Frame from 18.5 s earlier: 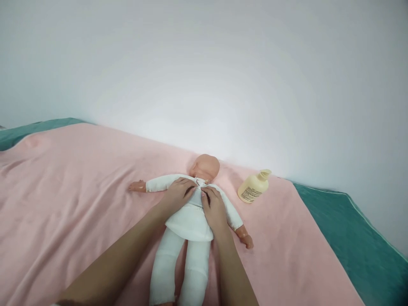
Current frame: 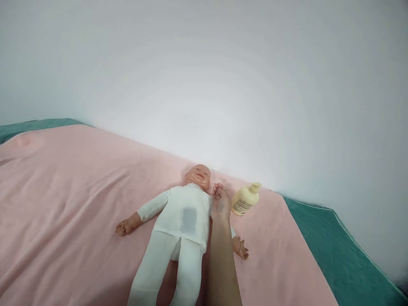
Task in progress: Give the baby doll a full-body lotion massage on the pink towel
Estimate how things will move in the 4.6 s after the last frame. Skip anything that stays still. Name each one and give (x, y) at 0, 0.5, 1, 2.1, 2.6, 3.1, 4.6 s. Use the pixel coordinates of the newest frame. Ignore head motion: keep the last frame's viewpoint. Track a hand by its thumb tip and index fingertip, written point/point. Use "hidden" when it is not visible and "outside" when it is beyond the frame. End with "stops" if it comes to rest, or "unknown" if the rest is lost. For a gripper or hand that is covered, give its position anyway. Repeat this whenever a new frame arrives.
right hand: (219, 187)/(220, 185) (213, 172)/(214, 171) unknown

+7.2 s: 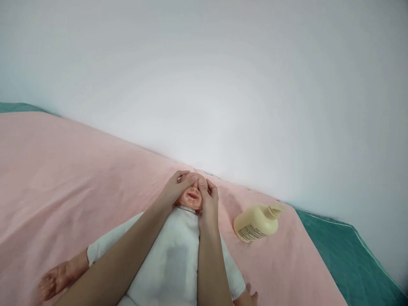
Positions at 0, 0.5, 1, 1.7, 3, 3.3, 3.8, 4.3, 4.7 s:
right hand: (202, 181)/(206, 178) (204, 181)/(206, 179) (206, 185)/(207, 178) (202, 181)/(206, 179) (210, 187)/(206, 182) (199, 200)/(211, 188) (194, 201)/(209, 188) (206, 198)/(210, 187) (196, 198)/(209, 186)

